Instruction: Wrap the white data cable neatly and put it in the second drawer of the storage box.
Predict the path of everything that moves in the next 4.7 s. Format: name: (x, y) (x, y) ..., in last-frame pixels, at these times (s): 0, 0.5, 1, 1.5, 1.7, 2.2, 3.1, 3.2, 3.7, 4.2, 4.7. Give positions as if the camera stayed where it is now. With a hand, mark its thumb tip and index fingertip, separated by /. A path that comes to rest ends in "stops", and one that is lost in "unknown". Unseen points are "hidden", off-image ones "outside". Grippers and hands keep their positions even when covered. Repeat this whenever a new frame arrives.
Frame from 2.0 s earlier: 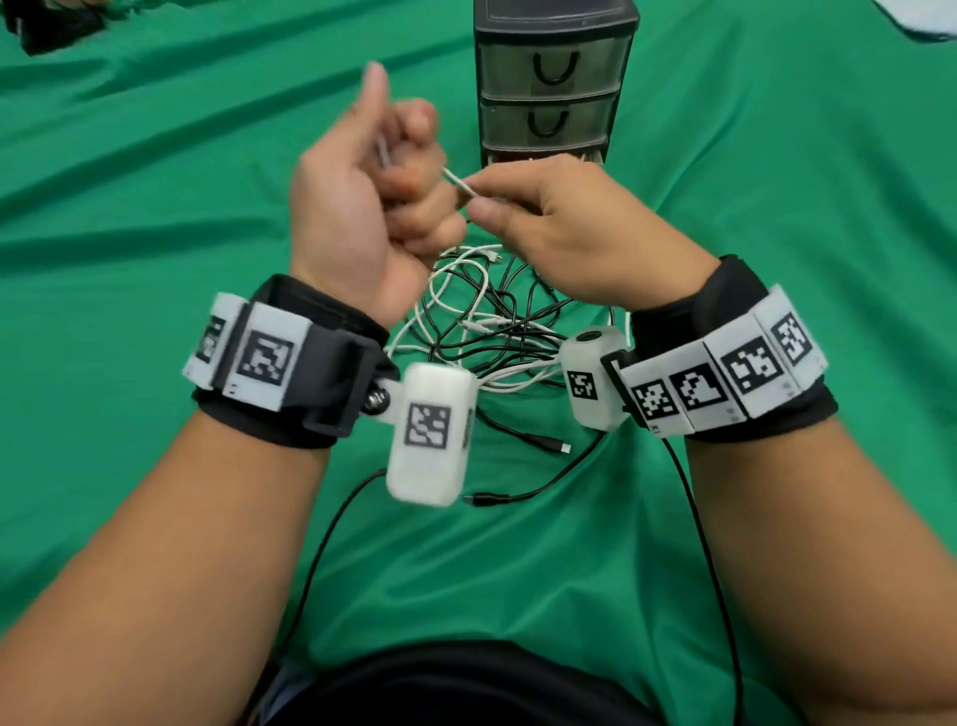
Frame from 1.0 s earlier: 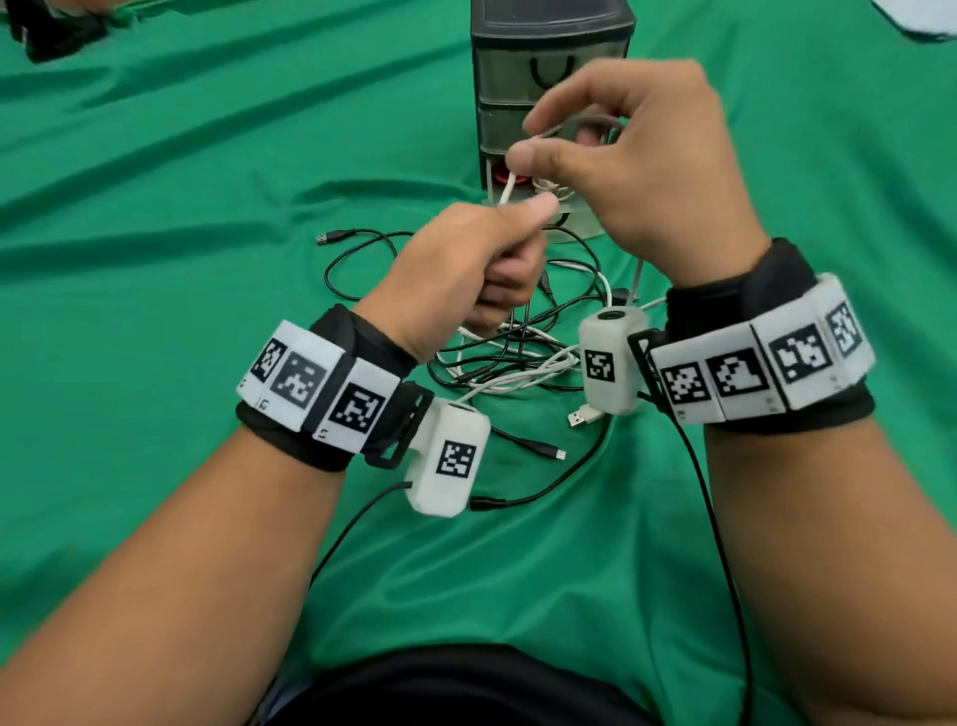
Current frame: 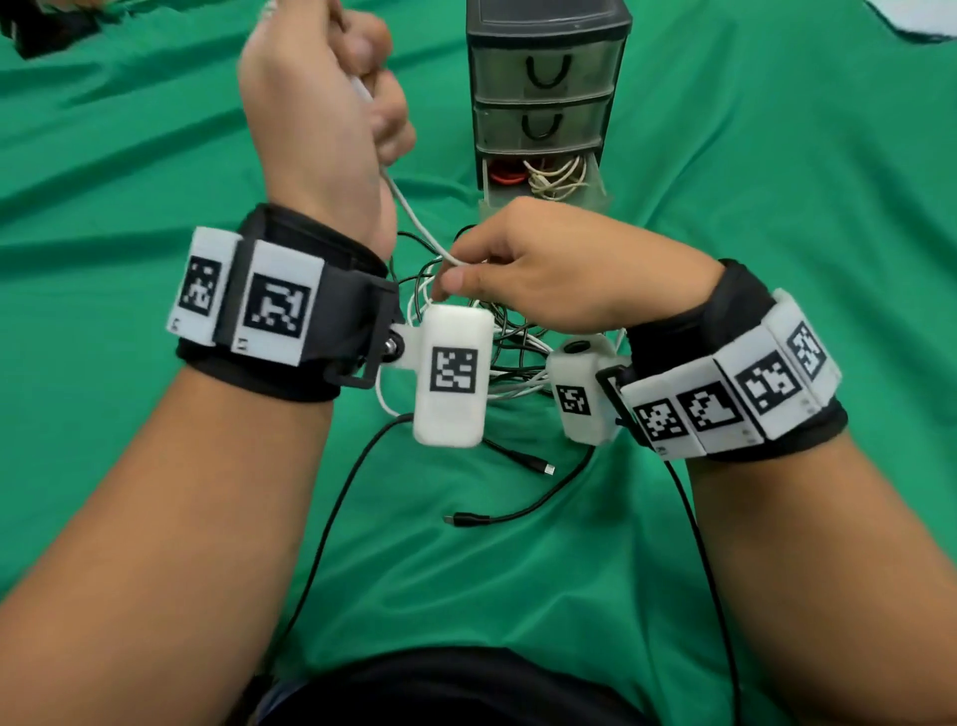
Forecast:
white data cable: (401, 202) (513, 229) (504, 206) (467, 151) (456, 160) (461, 138) (467, 169) (477, 177) (495, 257) (404, 245) (383, 214)
left hand: (339, 16)/(339, 45) (518, 144)/(471, 262) (550, 216)/(470, 282) (361, 10)/(329, 139) (340, 23)/(324, 142) (506, 190)/(536, 144) (462, 182)/(507, 209) (462, 186)/(510, 219) (462, 213)/(477, 287) (431, 195)/(440, 279) (371, 153)/(369, 185)
right hand: (434, 278)/(461, 312) (491, 258)/(482, 258) (497, 191)/(513, 181) (536, 255)/(531, 248) (525, 220)/(520, 216) (535, 152)/(525, 135) (621, 199)/(562, 132) (618, 204)/(564, 147) (491, 175)/(501, 193) (438, 212)/(460, 252) (425, 348)/(440, 369)

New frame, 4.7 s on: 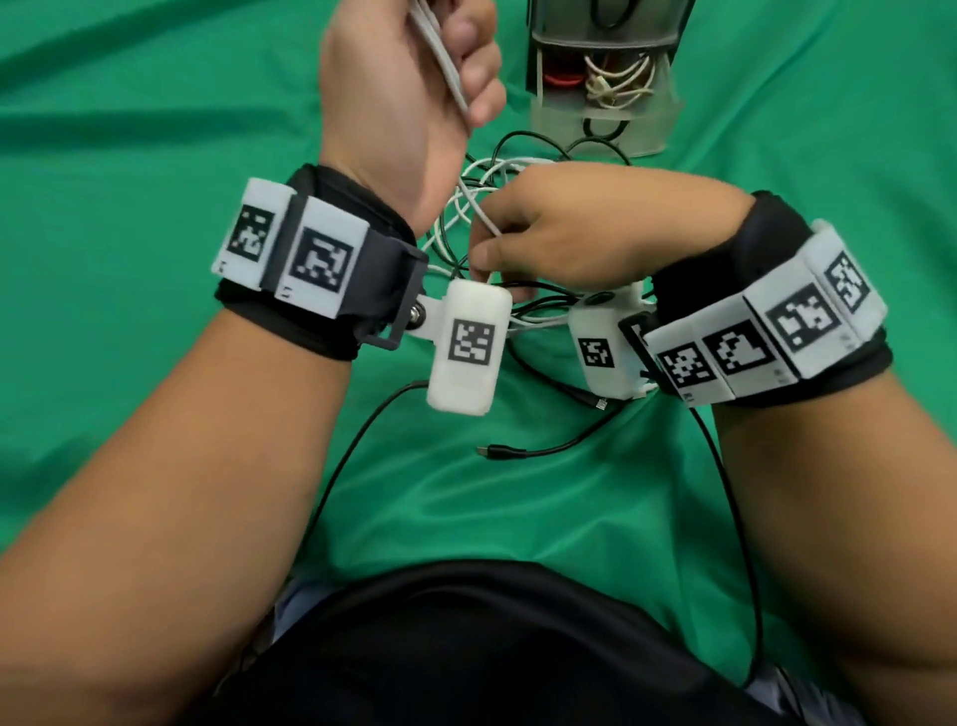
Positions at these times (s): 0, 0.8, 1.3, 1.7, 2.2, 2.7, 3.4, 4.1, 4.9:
white data cable: (446, 72) (507, 184) (509, 165) (504, 179) (497, 197) (491, 215) (480, 120) (473, 86) (559, 140)
left hand: outside/(438, 21) (550, 83)/(501, 184) (551, 205)/(475, 212) unknown
right hand: (473, 251)/(487, 277) (507, 175)/(583, 181) (633, 47)/(697, 89) unknown

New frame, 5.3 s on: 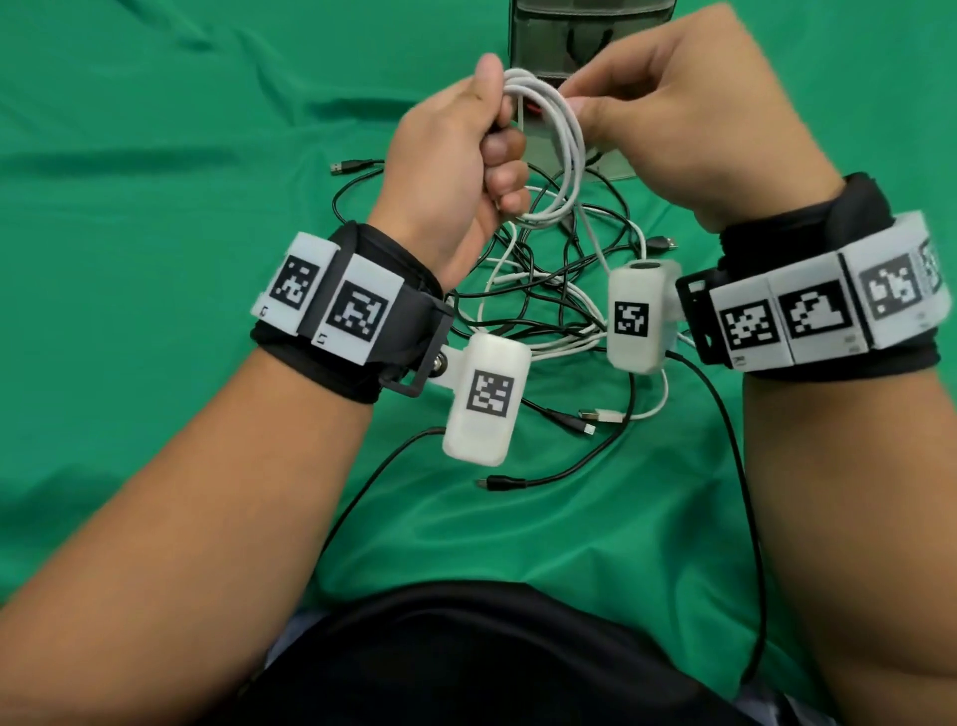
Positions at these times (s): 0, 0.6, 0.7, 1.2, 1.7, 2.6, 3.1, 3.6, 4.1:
white data cable: (544, 147) (544, 158) (542, 160) (537, 164) (543, 146) (567, 87) (504, 106) (551, 112) (540, 115)
left hand: (488, 72)/(502, 126) (492, 94)/(510, 142) (492, 95)/(511, 143) (479, 100)/(504, 144) (468, 65)/(491, 114) outside/(538, 45) (459, 13)/(464, 82) (477, 53)/(510, 96) (472, 56)/(503, 103)
right hand: (547, 99)/(544, 110) (556, 193)/(528, 116) (545, 197)/(526, 127) (489, 186)/(502, 135) (505, 91)/(492, 67) (575, 57)/(597, 83) (602, 69)/(631, 42) (580, 77)/(576, 87) (529, 136)/(552, 113)

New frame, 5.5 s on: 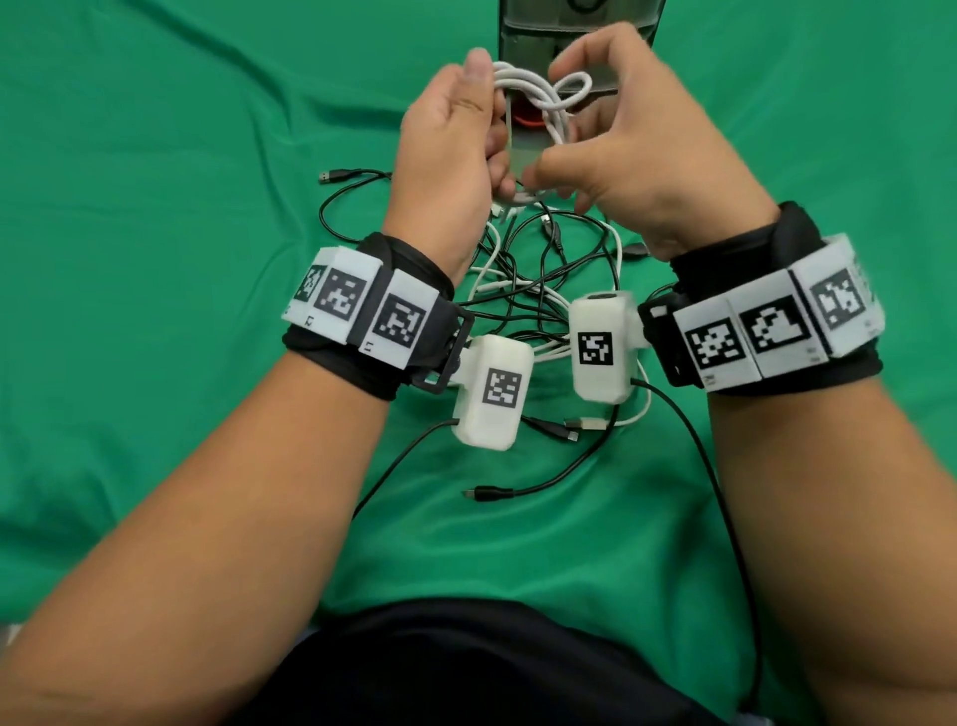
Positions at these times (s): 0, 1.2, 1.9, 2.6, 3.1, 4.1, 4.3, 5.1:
white data cable: (543, 115) (480, 84) (566, 147) (553, 193) (561, 183) (553, 187) stops
left hand: (475, 60)/(497, 117) (424, 67)/(441, 88) (510, 121)/(544, 129) (544, 139)/(529, 143) (495, 110)/(537, 184) (519, 201)/(542, 163) (520, 191)/(542, 150) (506, 195)/(529, 142)
right hand: (532, 180)/(552, 85) (495, 188)/(500, 137) (552, 153)/(539, 129) (559, 161)/(558, 152) (576, 141)/(565, 147) (572, 140)/(572, 103) (580, 144)/(566, 101) (572, 148)/(570, 112)

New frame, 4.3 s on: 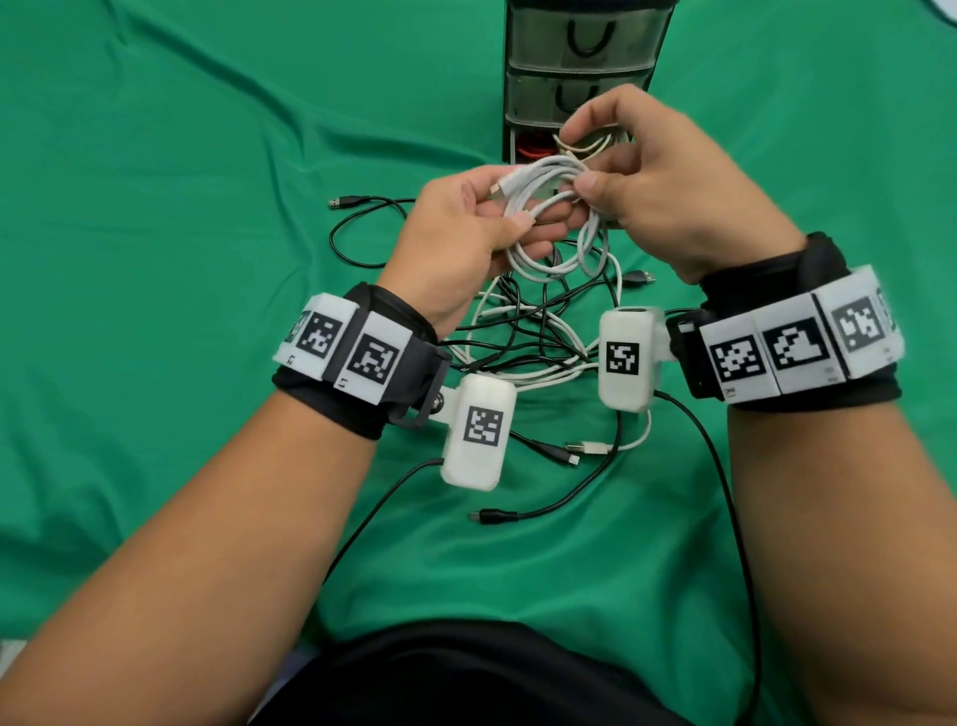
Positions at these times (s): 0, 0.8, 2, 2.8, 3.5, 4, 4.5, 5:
white data cable: (552, 217) (553, 222) (547, 231) (566, 192) (515, 188) (541, 130) (580, 53) (524, 143)
left hand: (524, 224)/(545, 186) (510, 228)/(533, 179) (531, 193)/(529, 175) (502, 152)/(502, 175) (457, 135)/(464, 146) (480, 76)/(502, 75) (540, 191)/(541, 159) (539, 250)/(545, 245)
right hand: (582, 182)/(568, 142) (574, 185)/(572, 153) (546, 198)/(543, 163) (591, 120)/(582, 131) (566, 149)/(549, 147) (593, 130)/(586, 116) (608, 55)/(612, 37) (562, 152)/(559, 155)

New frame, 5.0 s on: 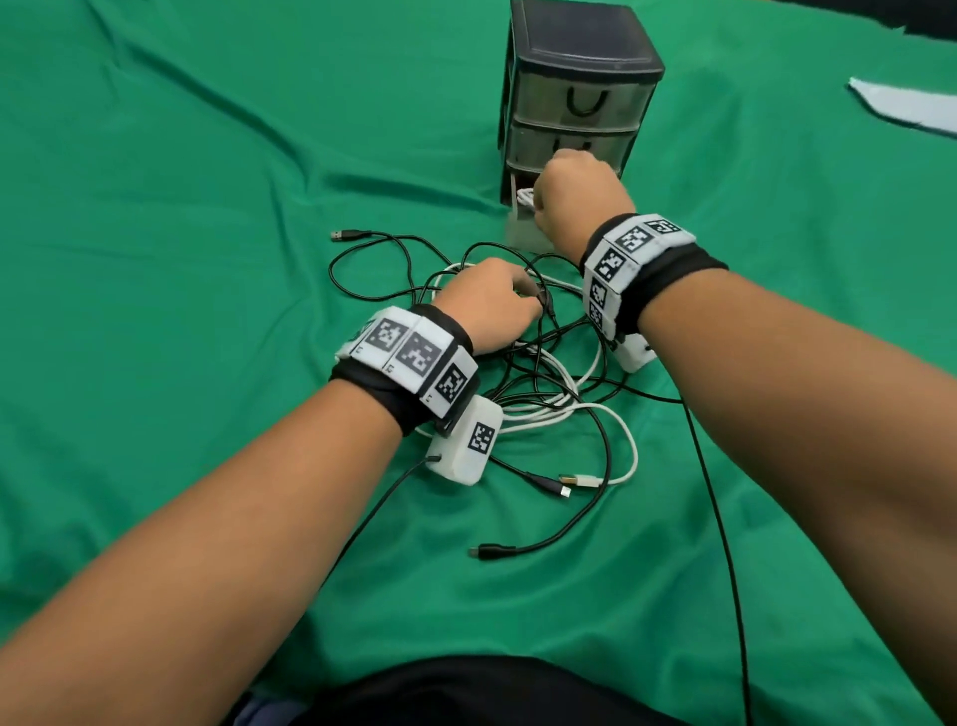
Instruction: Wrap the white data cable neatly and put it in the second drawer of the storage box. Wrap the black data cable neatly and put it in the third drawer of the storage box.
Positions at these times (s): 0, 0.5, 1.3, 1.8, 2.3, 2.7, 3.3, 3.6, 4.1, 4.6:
white data cable: (525, 198) (517, 203) (531, 213) (527, 216) (529, 216) (552, 221) (546, 222) (549, 219) (536, 220) (548, 223)
black data cable: (535, 350) (535, 350) (535, 350) (535, 350) (535, 350) (535, 350) (535, 350) (535, 350) (535, 350) (513, 373)
left hand: (538, 296)/(542, 291) (532, 279)/(530, 259) (519, 270)/(530, 232) (519, 272)/(531, 221) (518, 275)/(520, 239) (504, 260)/(512, 200) (485, 314)/(500, 297) (494, 342)/(506, 322) (490, 345)/(504, 330) (480, 381)/(483, 366)
right hand: (557, 206)/(553, 208) (518, 220)/(522, 217) (528, 240)/(523, 237) (535, 204)/(530, 201) (519, 225)/(523, 222) (580, 140)/(558, 175) (557, 256)/(550, 214) (531, 274)/(528, 225) (555, 251)/(531, 211) (505, 354)/(498, 346)

